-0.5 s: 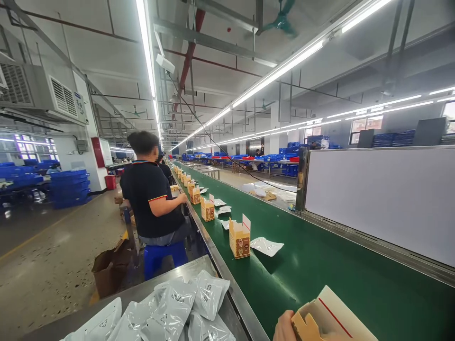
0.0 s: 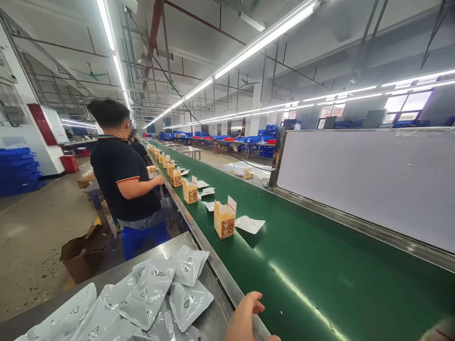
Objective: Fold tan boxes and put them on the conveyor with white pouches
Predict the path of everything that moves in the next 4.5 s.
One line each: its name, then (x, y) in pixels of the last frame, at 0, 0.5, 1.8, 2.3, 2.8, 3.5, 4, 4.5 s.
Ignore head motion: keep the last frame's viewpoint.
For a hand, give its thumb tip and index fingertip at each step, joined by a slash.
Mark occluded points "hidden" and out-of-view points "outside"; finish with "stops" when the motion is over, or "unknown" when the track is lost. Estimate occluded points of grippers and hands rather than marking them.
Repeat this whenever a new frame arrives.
tan box: (225, 219) (225, 219) (251, 278) (284, 288) hidden hidden hidden hidden
white pouch: (250, 224) (250, 224) (302, 303) hidden hidden hidden hidden hidden
tan box: (190, 190) (190, 190) (190, 190) (190, 190) (190, 190) (216, 214) (244, 232) (258, 254)
white pouch: (210, 206) (210, 206) (210, 206) (210, 206) (210, 206) (253, 243) (292, 220) hidden
left hand: outside/(259, 296) (232, 237)/(209, 214) (249, 303)/(236, 263) (264, 309)/(257, 275) (287, 323)/(280, 279) (221, 226)/(210, 213) (241, 265)/(231, 238) (247, 284)/(251, 257)

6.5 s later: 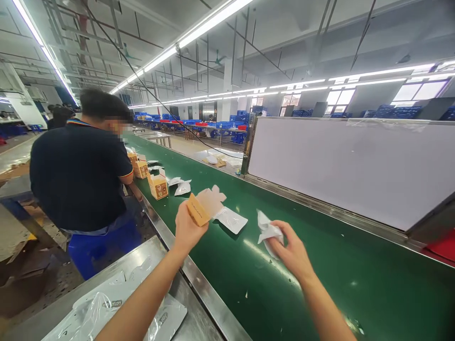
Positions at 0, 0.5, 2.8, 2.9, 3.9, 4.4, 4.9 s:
tan box: (205, 206) (283, 298) hidden hidden hidden hidden hidden
white pouch: (269, 230) (267, 268) hidden hidden hidden hidden hidden
tan box: (158, 185) (158, 185) (236, 229) (237, 245) (282, 304) hidden hidden
white pouch: (231, 220) (231, 220) (286, 230) (266, 239) hidden hidden hidden
left hand: (206, 222)/(193, 204) (247, 278)/(240, 253) (234, 238)/(218, 218) (241, 252)/(221, 231) (262, 297)/(248, 266) outside/(287, 307) (187, 248)/(184, 246)
right hand: (271, 237)/(270, 226) (284, 276)/(270, 272) (294, 246)/(288, 217) (275, 254)/(271, 229) (260, 285)/(256, 299) unknown

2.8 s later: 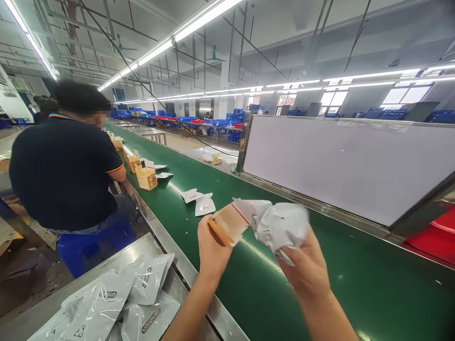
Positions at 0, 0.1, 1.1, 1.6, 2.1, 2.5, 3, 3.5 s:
tan box: (229, 224) (229, 240) (269, 293) hidden hidden hidden hidden hidden
white pouch: (277, 225) (258, 234) hidden hidden hidden hidden hidden hidden
tan box: (146, 177) (146, 177) (146, 177) (146, 177) (146, 177) (146, 177) (181, 185) (249, 265)
white pouch: (191, 195) (191, 195) (191, 195) (191, 195) (191, 195) (213, 212) (220, 198) hidden
left hand: (228, 234)/(212, 214) (234, 247)/(215, 227) (253, 290)/(241, 260) outside/(277, 299) (181, 244)/(178, 242) (168, 200)/(140, 194) (186, 206)/(175, 191) (223, 251)/(218, 226)
right hand: (284, 240)/(279, 212) (266, 248)/(262, 224) (251, 278)/(247, 292) unknown

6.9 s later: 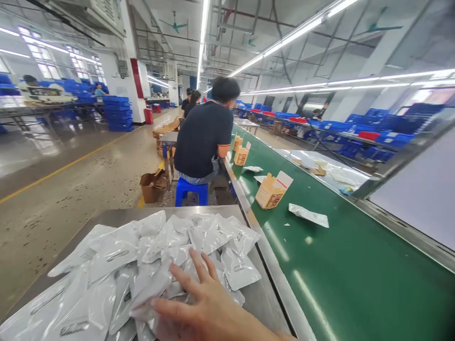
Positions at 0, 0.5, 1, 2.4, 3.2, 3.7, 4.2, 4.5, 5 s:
white pouch: (162, 284) (200, 269) hidden hidden hidden hidden hidden hidden hidden
tan box: (272, 190) (272, 190) (272, 190) outside hidden hidden hidden hidden hidden
white pouch: (309, 215) (309, 215) (314, 227) hidden hidden hidden hidden hidden hidden
tan box: (242, 154) (242, 154) (242, 154) (242, 154) (242, 154) (242, 154) (291, 177) (364, 212) (444, 287)
white pouch: (260, 179) (260, 179) (260, 179) (260, 179) (260, 179) (298, 236) (325, 238) (330, 242) (315, 303)
right hand: outside/(154, 307) (316, 239)/(308, 234) (311, 232)/(316, 227) (358, 340)/(341, 311) unknown

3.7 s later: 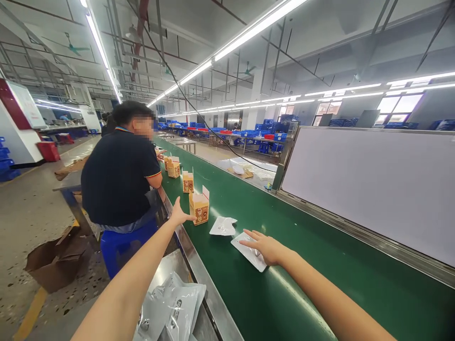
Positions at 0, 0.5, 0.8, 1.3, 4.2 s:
tan box: (199, 207) (215, 209) (257, 255) outside hidden
white pouch: (250, 250) (268, 243) (270, 255) (280, 339) hidden
tan box: (188, 181) (188, 181) (188, 181) (188, 181) (248, 229)
left hand: (196, 219)/(180, 198) (211, 222)/(206, 206) (241, 260)/(235, 231) (249, 305)/(262, 278) (238, 246)/(236, 221)
right hand: (269, 258)/(239, 244) (276, 250)/(271, 238) (318, 299)/(295, 261) outside unknown

